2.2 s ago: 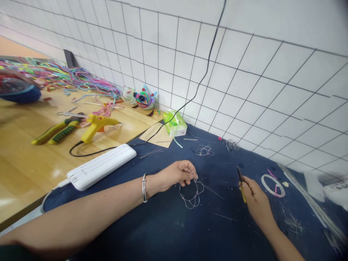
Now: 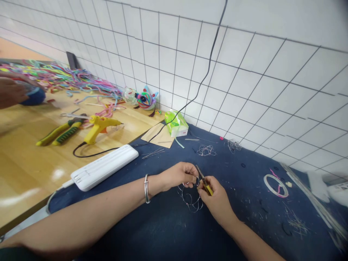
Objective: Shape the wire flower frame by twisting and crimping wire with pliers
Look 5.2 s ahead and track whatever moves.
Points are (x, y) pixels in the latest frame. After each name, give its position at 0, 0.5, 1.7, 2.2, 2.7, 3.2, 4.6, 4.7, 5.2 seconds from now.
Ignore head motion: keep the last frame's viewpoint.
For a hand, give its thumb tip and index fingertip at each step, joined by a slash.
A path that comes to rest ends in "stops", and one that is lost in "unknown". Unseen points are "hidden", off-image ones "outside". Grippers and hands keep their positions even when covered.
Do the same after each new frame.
silver wire flower frame: (191, 196) (186, 196) (181, 198) (181, 197) (181, 197) (181, 197) (181, 198) (181, 198) (184, 195)
yellow-handled needle-nose pliers: (204, 182) (205, 187) (200, 188) (198, 187) (198, 187) (198, 188) (198, 188) (199, 188) (203, 188)
left hand: (198, 180)/(199, 178) (194, 180)/(195, 179) (188, 183)/(191, 182) (187, 182)/(190, 182) (187, 183)/(190, 183) (188, 183)/(191, 183) (188, 184)/(191, 184) (189, 184)/(191, 183) (193, 179)/(194, 176)
right hand: (201, 188)/(201, 185) (203, 197)/(206, 185) (209, 193)/(199, 185) (209, 193)/(198, 184) (208, 192)/(199, 183) (208, 193)/(198, 184) (207, 192)/(199, 185) (208, 192)/(199, 184) (204, 192)/(204, 184)

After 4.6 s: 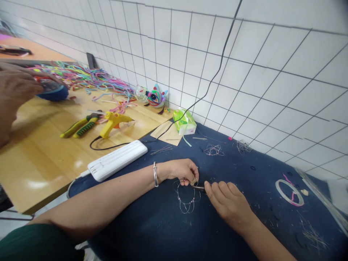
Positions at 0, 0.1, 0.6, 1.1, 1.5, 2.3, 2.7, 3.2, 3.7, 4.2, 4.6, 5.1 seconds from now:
silver wire flower frame: (188, 196) (188, 196) (191, 194) (194, 193) (201, 184) (203, 180) (205, 180) (206, 180) (203, 183) (201, 185) (201, 187) (199, 190)
yellow-handled needle-nose pliers: (206, 188) (206, 188) (210, 188) (212, 190) (216, 185) (219, 187) (219, 188) (219, 190) (224, 186) (218, 187) stops
left hand: (195, 183)/(198, 183) (196, 183)/(198, 183) (200, 178)/(201, 176) (203, 177)/(203, 176) (207, 174)/(205, 171) (203, 175)/(205, 174) (202, 175)/(205, 176) (205, 176)/(206, 175) (206, 170)/(207, 169) (208, 172)/(209, 172) (208, 174)/(209, 173) (207, 175)/(206, 174)
right hand: (215, 193)/(206, 185) (215, 193)/(206, 185) (212, 193)/(211, 184) (212, 195)/(213, 191) (218, 190)/(217, 185) (217, 190)/(216, 186) (216, 191)/(217, 199) (216, 192)/(212, 200) (224, 190)/(223, 183) (219, 192)/(216, 186) (217, 191)/(214, 189) (216, 192)/(214, 197)

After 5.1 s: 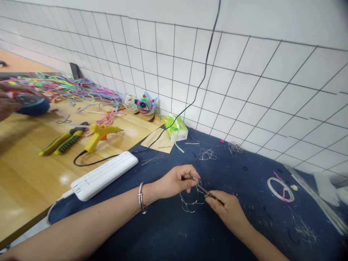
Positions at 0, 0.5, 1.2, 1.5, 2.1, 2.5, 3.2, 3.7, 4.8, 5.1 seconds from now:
right hand: (208, 198)/(208, 203) (210, 198)/(208, 200) (208, 201)/(207, 199) (208, 201)/(206, 198) (208, 201)/(206, 197) (210, 199)/(208, 196) stops

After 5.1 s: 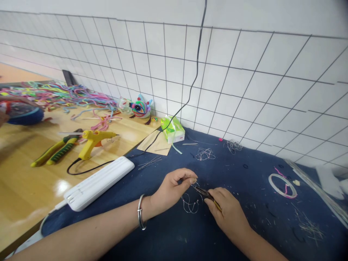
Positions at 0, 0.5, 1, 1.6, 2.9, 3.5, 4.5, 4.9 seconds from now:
silver wire flower frame: (191, 199) (192, 199) (191, 198) (191, 200) (204, 175) (200, 188) stops
yellow-handled needle-nose pliers: (208, 195) (208, 194) (207, 195) (209, 193) (217, 172) (215, 181) stops
left hand: (194, 180)/(196, 180) (195, 180)/(196, 180) (193, 179)/(196, 179) (192, 179)/(196, 179) (201, 162)/(204, 163) (200, 169)/(202, 170) (201, 169)/(203, 173) (199, 169)/(198, 175)
right hand: (209, 200)/(206, 195) (210, 200)/(206, 193) (210, 199)/(206, 193) (211, 199)/(206, 193) (219, 176)/(217, 172) (216, 185)/(213, 180) stops

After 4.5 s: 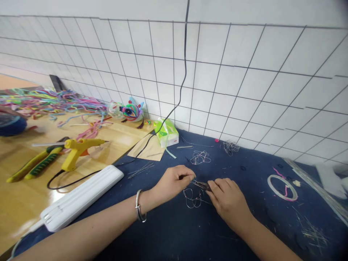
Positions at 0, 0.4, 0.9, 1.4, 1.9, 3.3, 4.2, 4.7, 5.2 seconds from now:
silver wire flower frame: (193, 195) (192, 196) (193, 198) (193, 198) (198, 182) (196, 180) (199, 184) stops
yellow-handled needle-nose pliers: (208, 187) (206, 189) (206, 188) (207, 188) (221, 180) (211, 187) (210, 190) stops
left hand: (192, 176)/(196, 180) (191, 177)/(190, 183) (188, 178)/(189, 183) (187, 178)/(188, 182) (188, 177)/(193, 179) (188, 177)/(189, 181) (193, 181)/(193, 186) stops
right hand: (211, 192)/(209, 183) (210, 194)/(207, 184) (210, 193)/(206, 186) (210, 193)/(208, 185) (218, 185)/(216, 179) (214, 190)/(211, 185) (213, 194)/(211, 186) stops

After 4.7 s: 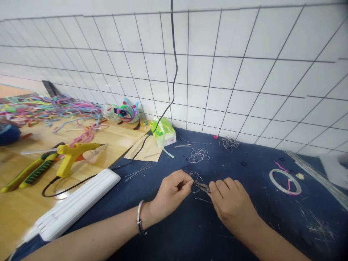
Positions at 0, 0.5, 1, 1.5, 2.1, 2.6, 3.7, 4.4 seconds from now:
silver wire flower frame: (196, 183) (197, 183) (197, 182) (196, 184) (196, 186) (195, 186) (192, 190) (192, 191)

